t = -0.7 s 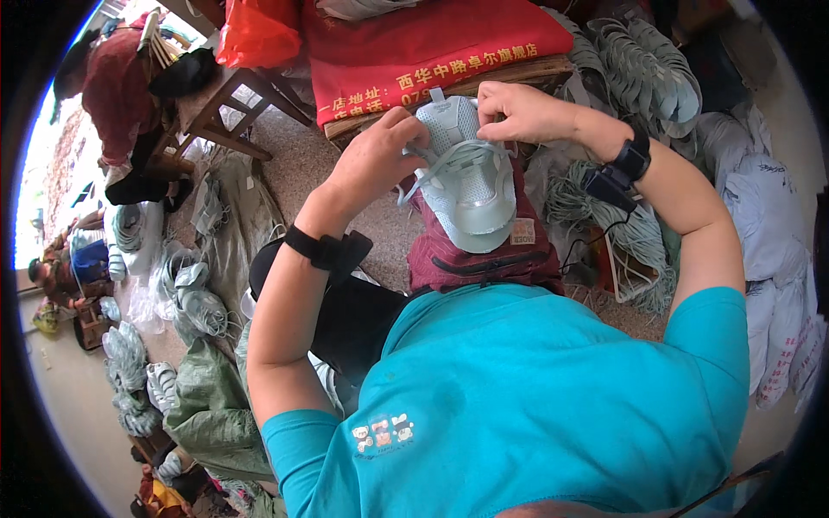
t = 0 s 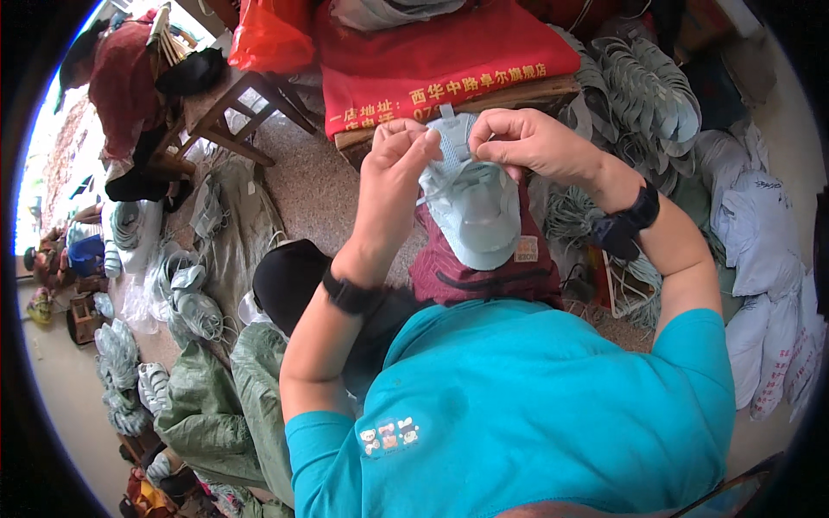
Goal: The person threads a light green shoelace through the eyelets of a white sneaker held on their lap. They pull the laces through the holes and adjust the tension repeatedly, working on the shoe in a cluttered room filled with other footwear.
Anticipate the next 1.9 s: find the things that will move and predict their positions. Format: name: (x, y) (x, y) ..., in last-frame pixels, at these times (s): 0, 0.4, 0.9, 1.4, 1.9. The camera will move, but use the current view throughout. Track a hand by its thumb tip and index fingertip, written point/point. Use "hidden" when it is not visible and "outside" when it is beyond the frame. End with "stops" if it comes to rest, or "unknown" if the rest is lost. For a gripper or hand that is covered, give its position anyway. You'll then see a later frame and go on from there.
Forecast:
light green shoelace: (451, 177) (445, 179) (461, 170) (439, 190) (389, 128)
left hand: (429, 136)/(436, 154) (412, 143)/(411, 146) (444, 163)/(437, 154) (419, 159)/(426, 151) (454, 160)/(447, 153)
right hand: (482, 150)/(479, 154) (478, 154)/(477, 145) (460, 151)/(459, 140) (264, 115)/(266, 101) (362, 65)/(357, 47)

